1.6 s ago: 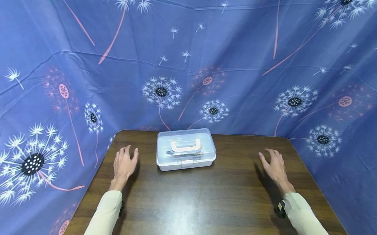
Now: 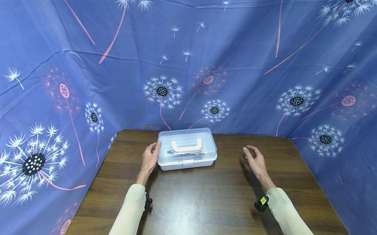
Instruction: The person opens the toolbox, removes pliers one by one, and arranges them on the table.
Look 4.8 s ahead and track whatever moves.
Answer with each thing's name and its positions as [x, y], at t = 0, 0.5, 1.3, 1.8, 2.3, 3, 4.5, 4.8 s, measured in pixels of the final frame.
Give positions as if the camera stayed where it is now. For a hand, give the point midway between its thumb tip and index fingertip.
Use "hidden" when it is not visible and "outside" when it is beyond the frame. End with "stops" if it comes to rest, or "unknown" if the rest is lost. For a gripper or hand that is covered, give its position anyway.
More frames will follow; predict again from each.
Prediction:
white plastic toolbox with clear lid: [187, 150] [187, 150] [199, 151] [201, 152] [201, 153] [200, 156] [201, 170] [201, 172]
left hand: [161, 143] [163, 144] [175, 144] [177, 143] [177, 145] [175, 148] [173, 162] [172, 164]
right hand: [251, 148] [245, 147] [234, 145] [233, 145] [232, 146] [232, 150] [235, 164] [236, 167]

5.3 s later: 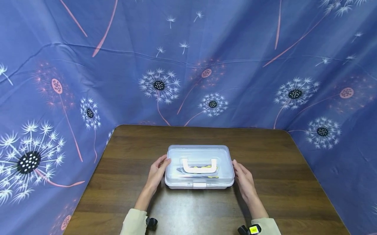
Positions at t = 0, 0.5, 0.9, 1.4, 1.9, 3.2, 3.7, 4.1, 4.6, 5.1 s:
left hand: [171, 159] [171, 153] [172, 148] stops
right hand: [236, 163] [237, 176] [235, 186] [218, 190] [207, 190] [207, 197] [207, 197] [206, 196] [220, 193] [233, 183]

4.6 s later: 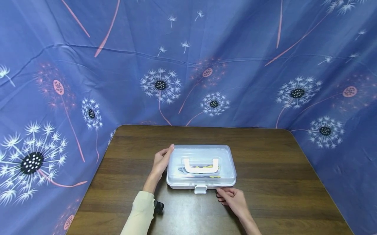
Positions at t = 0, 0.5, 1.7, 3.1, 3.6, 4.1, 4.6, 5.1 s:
white plastic toolbox with clear lid: [201, 168] [201, 167] [201, 166] [201, 158] stops
left hand: [176, 148] [176, 149] [174, 155] stops
right hand: [221, 192] [235, 183] [238, 162] [234, 131] [230, 130] [228, 136] [230, 126] [213, 126]

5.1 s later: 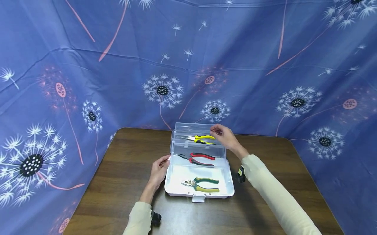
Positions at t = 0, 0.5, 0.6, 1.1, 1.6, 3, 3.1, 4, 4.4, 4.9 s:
yellow and black needle-nose pliers: [198, 139] [198, 138] [198, 138] [197, 141] [199, 139] [236, 145] [237, 147] [239, 163] [243, 167] [243, 167]
right hand: [214, 132] [203, 139] [202, 139] [201, 141] [202, 140] [245, 145] [245, 149] [246, 165] [250, 161] [244, 151]

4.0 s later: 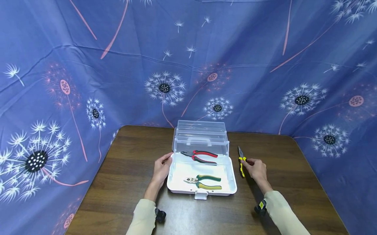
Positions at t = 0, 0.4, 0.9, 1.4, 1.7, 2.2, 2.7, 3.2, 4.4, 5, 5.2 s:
red and black pliers: [196, 155] [196, 155] [196, 155] [196, 155] [196, 155] [196, 155] [195, 156] [191, 157] [229, 142] [248, 146] [252, 148]
right hand: [249, 163] [253, 159] [247, 149] [226, 147] [213, 150] [203, 155] [198, 156] [192, 161] [230, 142] [253, 145] [256, 147]

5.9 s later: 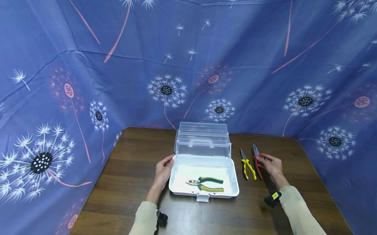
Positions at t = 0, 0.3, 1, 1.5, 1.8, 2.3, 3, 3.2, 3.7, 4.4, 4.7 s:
green and yellow pliers: [201, 183] [201, 183] [201, 183] [201, 183] [201, 183] [201, 183] [201, 183] [201, 183] [201, 184] [204, 182] [210, 175]
right hand: [264, 157] [264, 158] [263, 158] [253, 157] [242, 160] [227, 169] [212, 181] [209, 184] [205, 186] [204, 187] [210, 179]

